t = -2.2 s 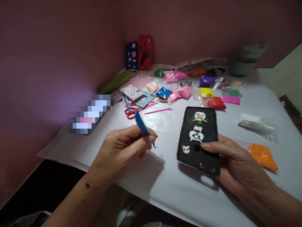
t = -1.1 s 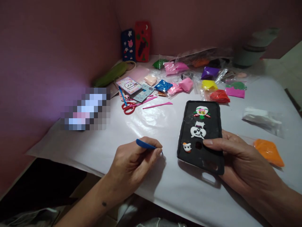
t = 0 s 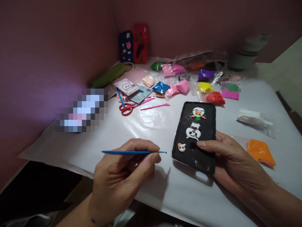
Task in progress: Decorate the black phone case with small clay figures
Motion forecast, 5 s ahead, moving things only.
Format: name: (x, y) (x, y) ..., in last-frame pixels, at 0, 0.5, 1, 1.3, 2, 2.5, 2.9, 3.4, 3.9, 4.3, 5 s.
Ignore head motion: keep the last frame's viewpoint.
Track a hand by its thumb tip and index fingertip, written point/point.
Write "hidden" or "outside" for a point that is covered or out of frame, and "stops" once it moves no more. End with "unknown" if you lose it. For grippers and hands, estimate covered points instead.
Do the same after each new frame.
blue sculpting tool: (134, 153) (147, 161) (147, 162) (148, 162) (147, 162) (146, 163) (145, 162) (149, 162) (151, 162) stops
left hand: (154, 153)/(160, 151) (165, 154)/(174, 152) (163, 152)/(172, 149) (162, 154)/(172, 152) (162, 155)/(171, 153) (161, 154)/(170, 154) (161, 154)/(171, 151) (163, 153)/(173, 151) (164, 153)/(175, 151) (164, 154)/(174, 153) (164, 155)/(174, 155)

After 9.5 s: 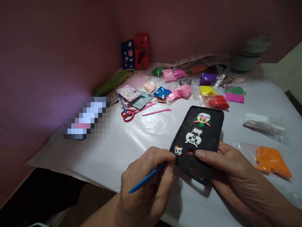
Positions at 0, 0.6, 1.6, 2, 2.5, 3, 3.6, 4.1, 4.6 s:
blue sculpting tool: (151, 174) (151, 176) (136, 178) (144, 183) (144, 186) (142, 188) (141, 190) (147, 189) (117, 143)
left hand: (166, 165)/(177, 163) (167, 166)/(177, 164) (158, 166)/(168, 161) (162, 174)/(173, 171) (163, 175)/(171, 172) (162, 177)/(172, 176) (161, 173)/(172, 169) (165, 174)/(180, 173) (127, 141)/(135, 138)
right hand: (194, 149)/(190, 143) (194, 150)/(189, 143) (201, 152)/(194, 137) (202, 154)/(198, 141) (201, 153)/(195, 141) (201, 150)/(193, 140) (200, 151)/(195, 137) (199, 150)/(196, 138) (207, 142)/(201, 135)

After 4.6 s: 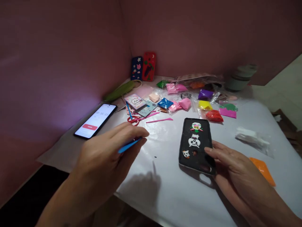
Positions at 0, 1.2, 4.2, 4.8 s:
black phone case with clay figures: (196, 145) (190, 142) stops
blue sculpting tool: (132, 144) (153, 138) stops
clear bag of black clay: hidden (251, 198) outside outside
left hand: (139, 142)/(146, 140) (155, 153)/(154, 159) outside (205, 226)/outside
right hand: (203, 149)/(198, 143) (277, 197)/(289, 180) unknown

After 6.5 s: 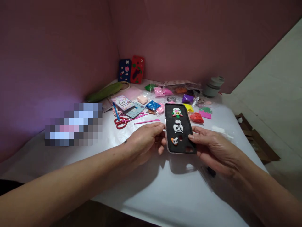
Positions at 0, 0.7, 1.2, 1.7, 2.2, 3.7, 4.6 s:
black phone case with clay figures: (179, 129) (180, 125) (182, 126) (194, 126) hidden (190, 131) (190, 131)
blue sculpting tool: (144, 139) (144, 139) (144, 139) (144, 139) (150, 137) (166, 132) (167, 134)
left hand: (171, 125)/(174, 133) (172, 121)/(179, 121) (173, 120)/(179, 122) (158, 125)/(158, 126) (141, 139)/(142, 142) (175, 137)/(175, 137) (174, 138)/(174, 140)
right hand: (186, 134)/(179, 128) (176, 143)/(177, 127) (185, 136)/(181, 125) (193, 142)/(199, 133) unknown

